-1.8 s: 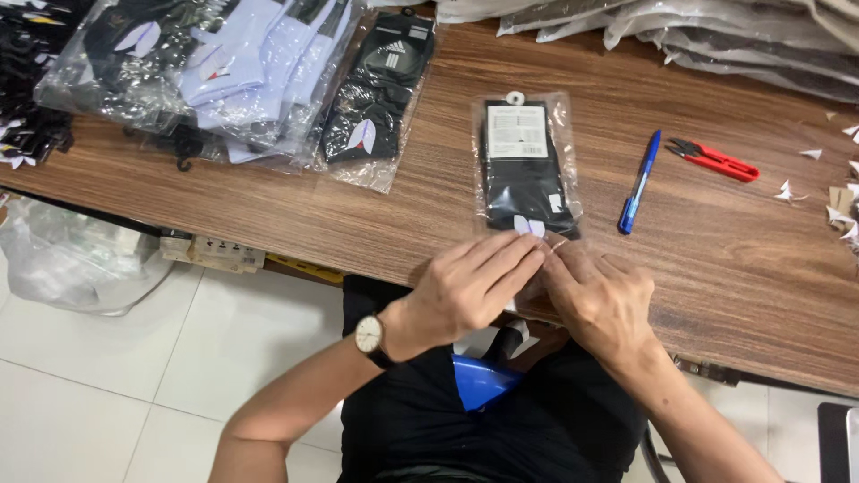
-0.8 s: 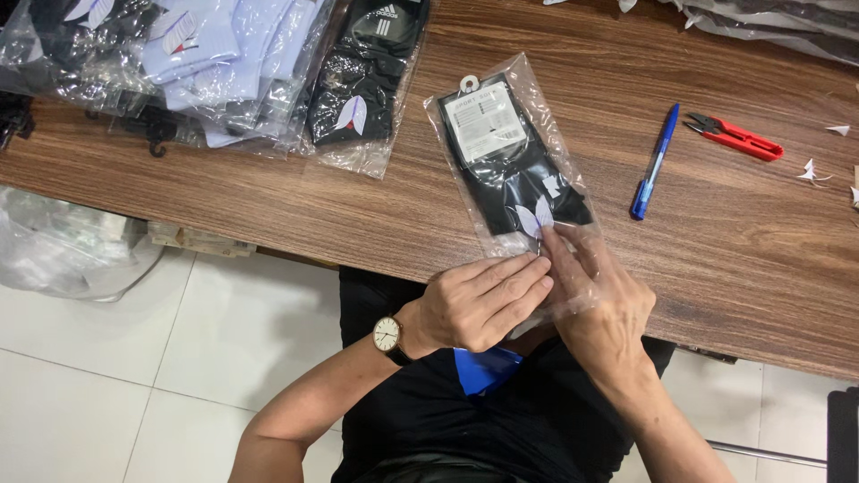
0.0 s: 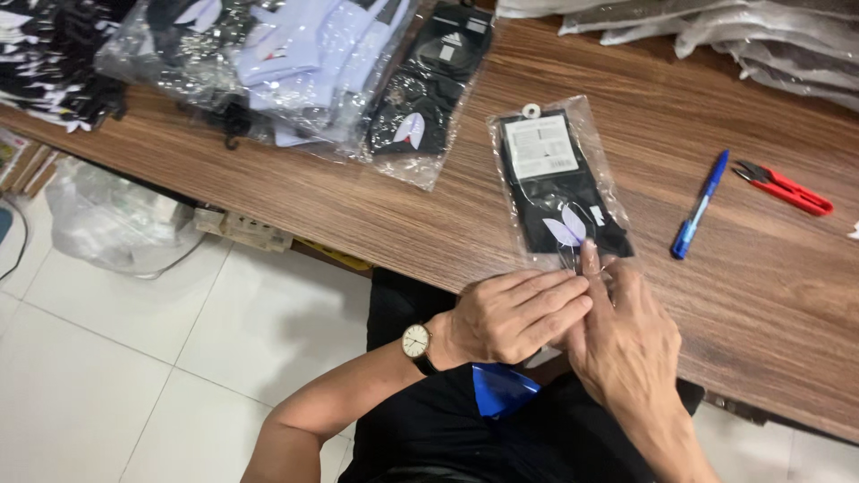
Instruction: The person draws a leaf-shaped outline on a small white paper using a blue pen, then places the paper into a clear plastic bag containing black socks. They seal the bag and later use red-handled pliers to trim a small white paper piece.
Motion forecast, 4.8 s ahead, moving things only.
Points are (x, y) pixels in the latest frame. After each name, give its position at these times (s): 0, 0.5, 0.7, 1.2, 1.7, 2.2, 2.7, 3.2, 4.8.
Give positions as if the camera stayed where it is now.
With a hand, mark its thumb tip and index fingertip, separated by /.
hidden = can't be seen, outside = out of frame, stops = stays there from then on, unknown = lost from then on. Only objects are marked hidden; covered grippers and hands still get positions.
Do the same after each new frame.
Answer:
bagged black socks with white label: (561, 195) (560, 203) (566, 206) (566, 192) (547, 191) (559, 188) (524, 206) (520, 223) (430, 103)
leaf-shaped white paper: (565, 227) (560, 230) (560, 230) (562, 213) (542, 227) (549, 222) (515, 227) (494, 246) (419, 120)
left hand: (577, 325)/(584, 292) (546, 382)/(543, 288) (548, 335)/(521, 242) (524, 289)/(525, 236) (505, 335)/(518, 256) (522, 214)/(555, 193) (536, 189)/(568, 183) (600, 175)/(587, 184) unknown
right hand: (576, 306)/(590, 244) (648, 375)/(641, 360) (680, 306)/(681, 276) (608, 293)/(613, 256) (581, 330)/(574, 260) (616, 354)/(595, 283) (622, 331)/(619, 269) (583, 236)/(584, 209) (546, 140)/(556, 107)

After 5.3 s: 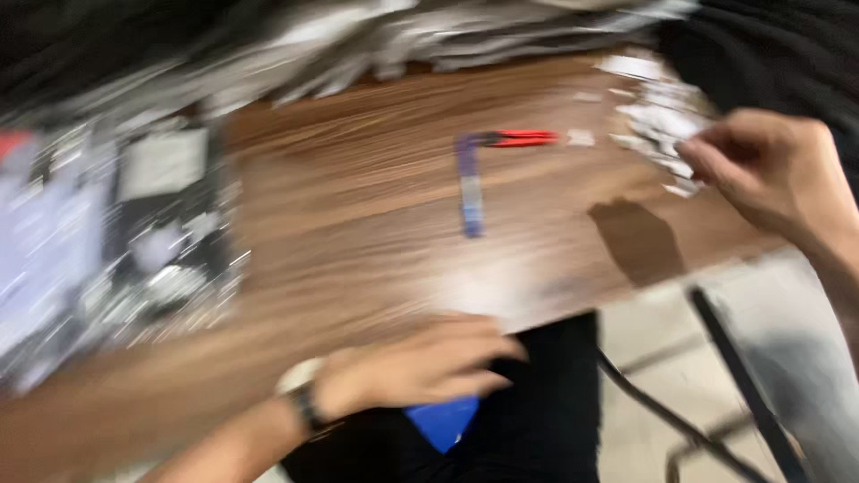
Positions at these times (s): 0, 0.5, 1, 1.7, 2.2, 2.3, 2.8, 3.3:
bagged black Tommy socks: hidden outside outside (856, 289) (430, 209) (414, 192) (376, 230) (407, 213)
left hand: (516, 397)/(533, 369) (460, 364)/(451, 366) (474, 386)/(461, 382) (551, 390)/(562, 269) (396, 280)/(406, 252) (370, 272)/(381, 247) (329, 265)/(351, 240) (353, 201)/(320, 155)
right hand: (689, 154)/(694, 149) outside outside outside (487, 239)/(482, 209) (470, 230)/(458, 203) (508, 256)/(475, 224) (556, 195)/(554, 173)

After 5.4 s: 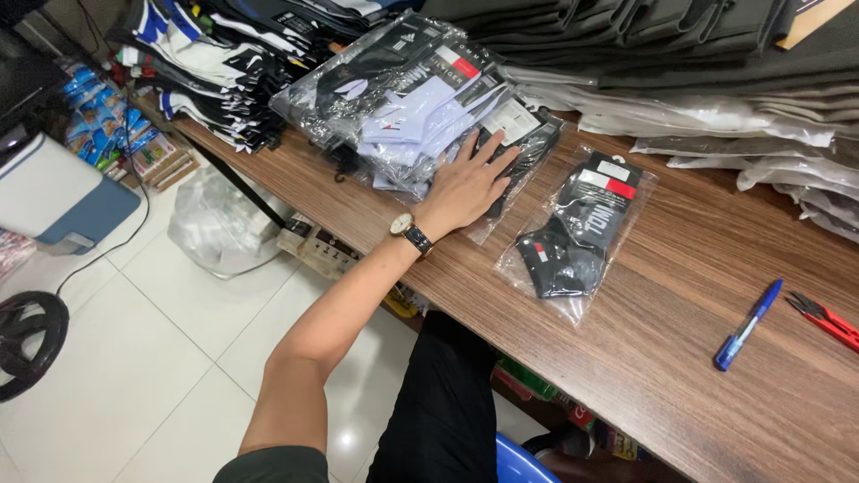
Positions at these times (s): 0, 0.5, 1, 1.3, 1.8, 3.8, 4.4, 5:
red-handled snips: (825, 319) (825, 319) (825, 319) (825, 319) (825, 319) hidden (733, 278) (720, 309)
small brown cardboard scrap: hidden outside (768, 332) (724, 335) outside hidden hidden hidden
left hand: (507, 183)/(516, 149) (524, 208)/(521, 157) (753, 332)/(755, 313) (734, 317)/(727, 318) outside (663, 251)/(646, 240) (662, 259)/(677, 243) (658, 262)/(674, 243)

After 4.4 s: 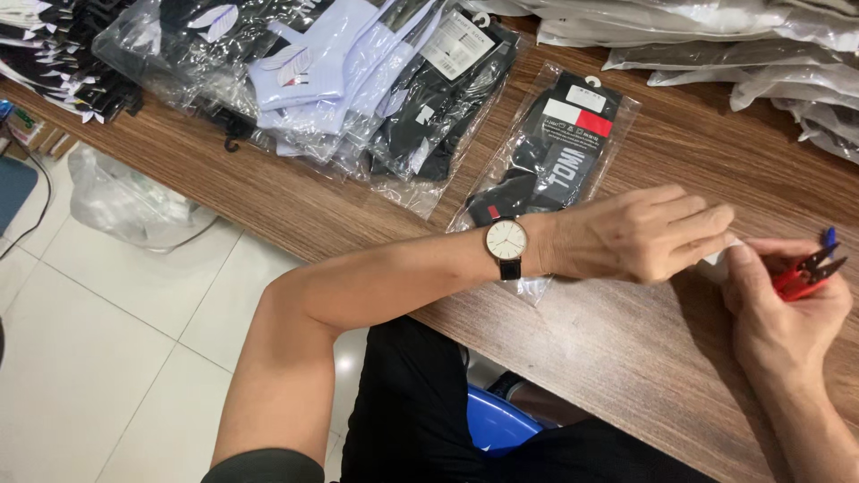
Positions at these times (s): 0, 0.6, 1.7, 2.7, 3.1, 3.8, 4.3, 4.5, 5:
red-handled snips: (805, 278) (779, 307) (771, 312) (778, 317) (773, 312) (755, 309) (762, 284) (767, 283) (767, 277)
small white paper strip: (721, 248) (725, 259) (720, 261) (721, 261) (723, 260) (719, 258) (716, 257) (715, 257) (693, 244)
left hand: (705, 248)/(728, 230) (699, 252)/(724, 230) (691, 262)/(687, 241) (694, 257)/(682, 237) (692, 256)/(682, 236) (701, 277)/(668, 260) (693, 270)/(673, 250) (692, 252)/(686, 237) (690, 249)/(690, 245)
right hand: (745, 252)/(752, 251) (721, 277)/(735, 250) (727, 281)/(725, 267) (729, 285)/(728, 275) (736, 289)/(734, 276) (714, 277)/(713, 255) (718, 271)/(715, 273) (720, 262)/(718, 268) (704, 263)/(709, 251)

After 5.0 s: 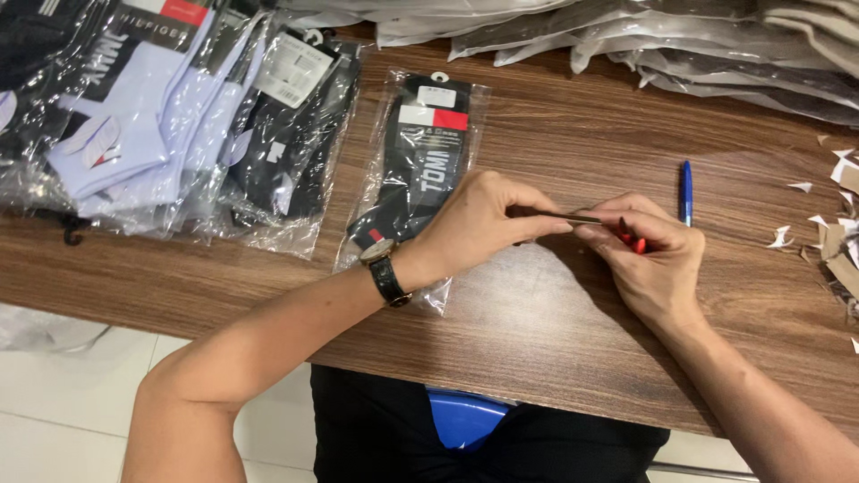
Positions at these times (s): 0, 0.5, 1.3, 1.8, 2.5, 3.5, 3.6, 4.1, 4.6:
red-handled snips: (631, 237) (633, 238) (691, 210) (624, 241) (633, 244) (596, 235) stops
blue pen: (686, 201) (686, 201) (682, 181) (724, 218) stops
small white paper strip: (566, 219) (574, 227) (565, 215) (566, 221) (582, 216) (575, 224) (575, 226) (582, 228) (585, 231)
left hand: (561, 227)/(562, 221) (563, 230)/(556, 233) (557, 218)/(565, 214) (571, 227)/(564, 229) (578, 219)/(587, 210) (573, 234)/(577, 226) (573, 238)/(578, 228) (577, 239)/(584, 231) (586, 242)/(587, 237)
right hand: (583, 232)/(584, 219) (581, 233)/(582, 226) (662, 196)/(633, 213) (583, 234)/(585, 229) (593, 238)/(587, 241) (590, 252)/(574, 244) (588, 252)/(573, 247) (590, 253)/(580, 253) (596, 252)/(584, 256)

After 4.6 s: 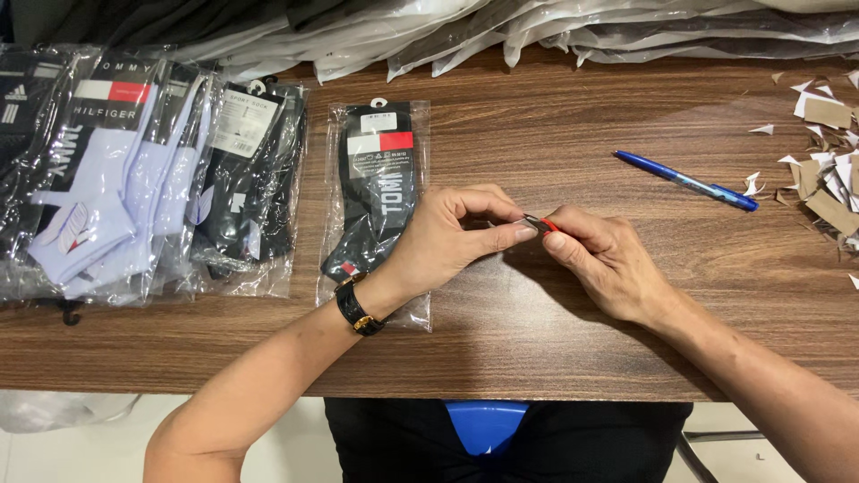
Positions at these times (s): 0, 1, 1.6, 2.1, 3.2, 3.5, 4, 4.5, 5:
red-handled snips: (548, 227) (551, 225) (552, 228) (550, 229) (582, 232) (595, 220) (559, 210) (551, 218) (555, 218)
small white paper strip: (525, 224) (524, 223) (523, 224) (527, 225) (514, 228) (524, 222) (518, 207) stops
left hand: (526, 235)/(529, 229) (522, 231)/(529, 221) (522, 232)/(529, 223) (526, 235)/(530, 227) (511, 218)/(506, 211) (517, 227)/(510, 215) (519, 215)/(532, 205) (519, 218)/(530, 206) (523, 221)/(534, 209)
right hand: (547, 241)/(542, 246) (544, 241)/(540, 241) (543, 244)/(540, 241) (546, 242)/(542, 242) (538, 256)/(541, 232) (552, 231)/(551, 221) (560, 229)/(544, 222) (548, 235)/(538, 231) (554, 235)/(546, 238)

